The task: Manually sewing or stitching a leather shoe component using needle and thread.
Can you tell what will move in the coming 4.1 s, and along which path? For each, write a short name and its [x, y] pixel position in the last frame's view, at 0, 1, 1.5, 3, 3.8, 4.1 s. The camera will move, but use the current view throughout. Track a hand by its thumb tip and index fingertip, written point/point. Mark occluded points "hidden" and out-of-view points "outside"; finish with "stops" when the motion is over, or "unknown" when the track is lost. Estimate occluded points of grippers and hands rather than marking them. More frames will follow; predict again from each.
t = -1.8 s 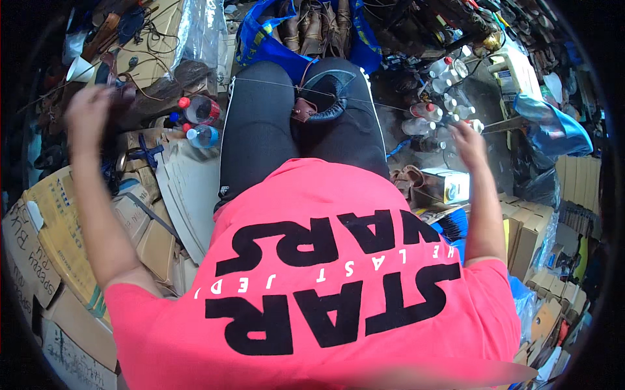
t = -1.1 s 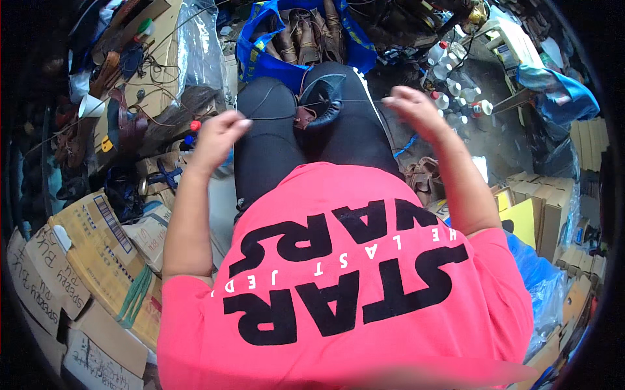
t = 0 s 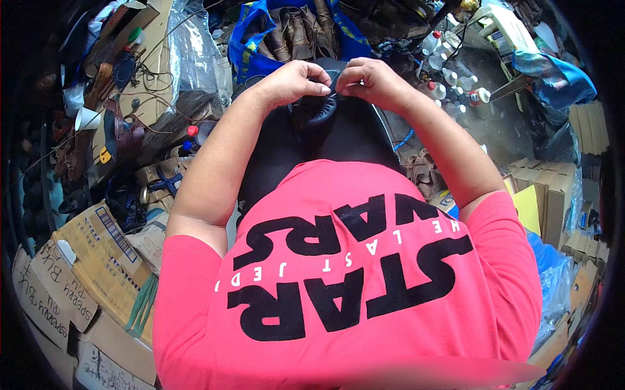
sewing needle: hidden hidden [393, 47] hidden [337, 103] [334, 102]
long dark thread: [378, 110] [249, 83] [350, 84] [247, 103] hidden hidden
left hand: [328, 93]/[328, 90] [323, 81]/[319, 64] [247, 68]/[255, 70] [332, 92]/[333, 80] [320, 97]/[333, 91] [320, 97]/[333, 91]
right hand: [345, 92]/[340, 88] [344, 99]/[343, 94] [395, 47]/[377, 53] [335, 106]/[347, 110] [358, 105]/[348, 99] [354, 106]/[345, 99]

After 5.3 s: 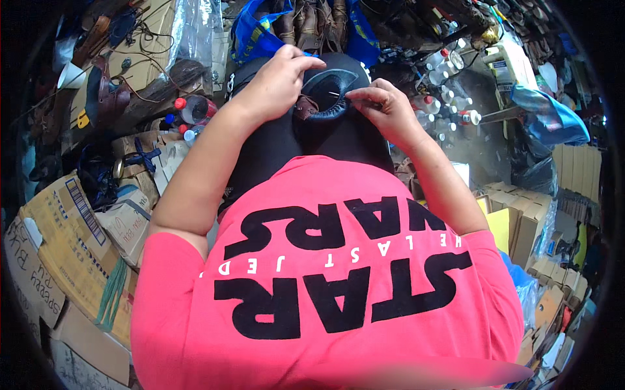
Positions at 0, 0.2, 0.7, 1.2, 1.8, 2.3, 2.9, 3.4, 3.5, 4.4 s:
sewing needle: hidden [322, 102] [331, 95] [335, 95] hidden hidden hidden hidden hidden hidden
long dark thread: [242, 85] [247, 83] [247, 81] [248, 81] [249, 80] [251, 82] [360, 103] [343, 95] [338, 93] [355, 96]
left hand: [300, 76]/[318, 68] [300, 101]/[315, 93] [309, 95]/[323, 89] [310, 94]/[325, 90] [325, 98]/[331, 93] [331, 96]/[329, 91] [327, 92]/[328, 88] [317, 93]/[318, 90] [281, 93]/[283, 89] unknown
right hand: [356, 107]/[350, 97] [358, 115]/[347, 101] [374, 104]/[350, 94] [372, 102]/[350, 95] [358, 105]/[347, 94] [349, 99]/[353, 96] [390, 87]/[390, 88] [354, 97]/[356, 94] [373, 98]/[374, 96] [489, 160]/[492, 153]

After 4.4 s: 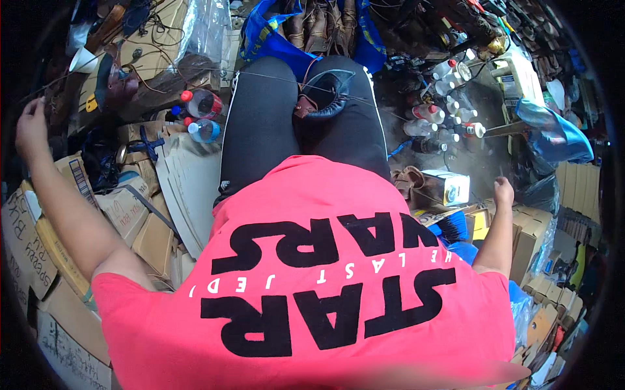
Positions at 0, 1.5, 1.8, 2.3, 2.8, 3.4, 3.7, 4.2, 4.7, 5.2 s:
sewing needle: hidden hidden hidden hidden hidden hidden [415, 80] [402, 84] [387, 90] [350, 97]
long dark thread: [353, 98] hidden hidden hidden hidden [367, 91] [358, 101] [362, 102] [364, 107] [357, 109]
left hand: [42, 96]/[36, 98] [340, 94]/[337, 91] [338, 93]/[340, 93] [336, 96]/[342, 94] [326, 86]/[332, 67] [276, 28]/[299, 38] [261, 32]/[254, 53] [273, 58]/[280, 40] [348, 86]/[345, 82] [337, 88]/[348, 85]
right hand: [489, 173]/[492, 167] [361, 101]/[356, 95] [359, 105]/[354, 98] [366, 108]/[353, 102] [353, 99]/[351, 96] [413, 69]/[398, 75] [419, 81]/[415, 107] [400, 93]/[396, 88] [393, 108]/[398, 119] [366, 102]/[357, 93]

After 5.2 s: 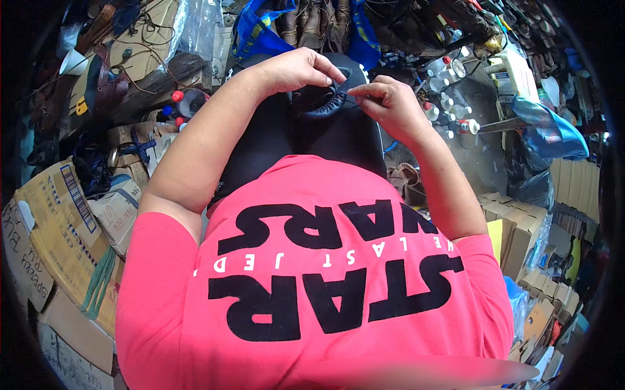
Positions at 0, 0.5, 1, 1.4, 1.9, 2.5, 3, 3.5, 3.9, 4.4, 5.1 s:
sewing needle: [345, 95] [342, 89] [340, 85] [334, 91] [335, 89] [339, 90] [340, 91] [340, 91] [333, 89] [323, 87] hidden
sewing needle: hidden hidden hidden hidden [326, 85] [329, 90] [332, 90] [339, 90] [344, 89] [350, 89] [367, 99]
long dark thread: [352, 106] hidden hidden hidden [235, 95] [237, 93] [237, 92] [238, 88] [243, 85] [352, 101] [357, 90]
left hand: [331, 85]/[343, 82] [335, 85]/[344, 82] [333, 86]/[342, 79] [303, 72]/[321, 64] [307, 90]/[316, 84] [307, 89]/[320, 85] [310, 88]/[324, 85] [323, 89]/[333, 87] [328, 93]/[331, 86] [315, 90]/[311, 89] [322, 90]/[324, 88]
right hand: [362, 99]/[352, 90] [358, 94]/[352, 89] [348, 97]/[345, 89] [354, 98]/[346, 89] [364, 107]/[347, 94] [370, 96]/[348, 90] [368, 97]/[348, 91] [357, 99]/[344, 89] [348, 97]/[342, 87] [359, 91]/[363, 92] [371, 103]/[374, 105]

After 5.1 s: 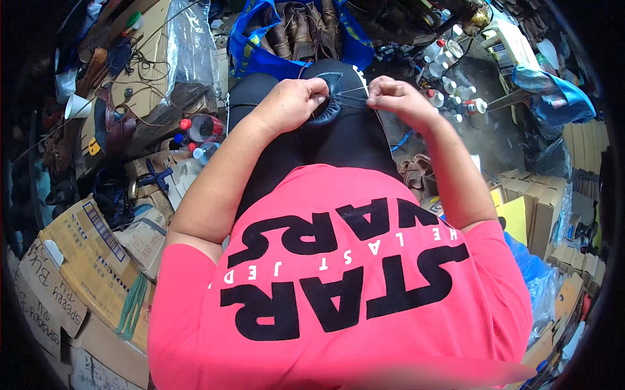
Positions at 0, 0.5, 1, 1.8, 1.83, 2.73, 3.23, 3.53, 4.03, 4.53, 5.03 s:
sewing needle: hidden hidden [262, 78] hidden hidden hidden hidden hidden hidden [368, 76] hidden
sewing needle: [364, 99] [375, 77] [386, 53] hidden hidden [344, 90] [339, 93] [338, 98] hidden hidden hidden
long dark thread: [353, 93] [241, 106] [344, 85] [352, 99] [356, 101] [358, 100] hidden hidden hidden [348, 90] [346, 99]
left hand: [320, 99]/[321, 96] [318, 99]/[318, 95] [246, 81]/[248, 84] [137, 102]/[130, 87] [171, 99]/[166, 78] [331, 92]/[331, 77] [333, 93]/[332, 93] [332, 94]/[337, 94] [329, 90]/[335, 75] [285, 97]/[284, 93] [257, 57]/[261, 76]
right hand: [369, 103]/[372, 105] [350, 97]/[349, 94] [401, 46]/[393, 51] [460, 128]/[460, 112] [447, 123]/[447, 105] [363, 89]/[355, 84] [350, 99]/[344, 94] [355, 106]/[348, 100] [346, 97]/[340, 95] [373, 71]/[375, 78] [403, 71]/[404, 94]

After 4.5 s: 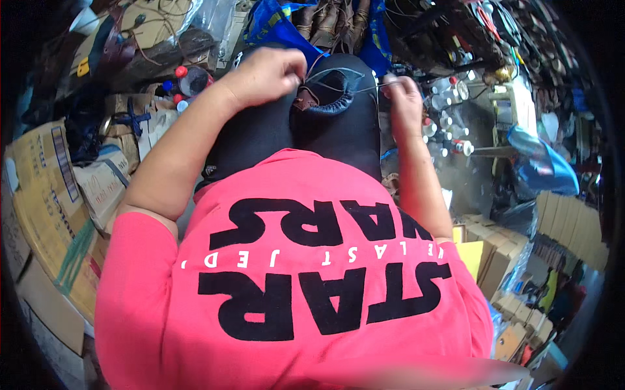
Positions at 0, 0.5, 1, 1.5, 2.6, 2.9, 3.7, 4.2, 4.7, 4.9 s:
sewing needle: [382, 85] hidden hidden hidden [350, 100] [346, 100] [352, 97] [352, 97] [342, 94] [340, 95]
long dark thread: [359, 91] [355, 98] [249, 76] [262, 76] hidden hidden hidden hidden [248, 67] [247, 69]
left hand: [297, 75]/[297, 72] [287, 27]/[283, 46] [326, 120]/[330, 100] [336, 125]/[327, 112] [339, 89]/[349, 87] [338, 88]/[350, 88] [341, 96]/[353, 90] [341, 95]/[352, 90] [307, 89]/[327, 83] [305, 94]/[317, 89]
right hand: [388, 82]/[388, 89] [417, 92]/[411, 113] [353, 79]/[356, 70] [361, 93]/[375, 99] [365, 107]/[361, 99] [360, 109]/[358, 101] [364, 106]/[356, 100] [361, 108]/[355, 100] [356, 119]/[350, 104] [355, 122]/[346, 104]

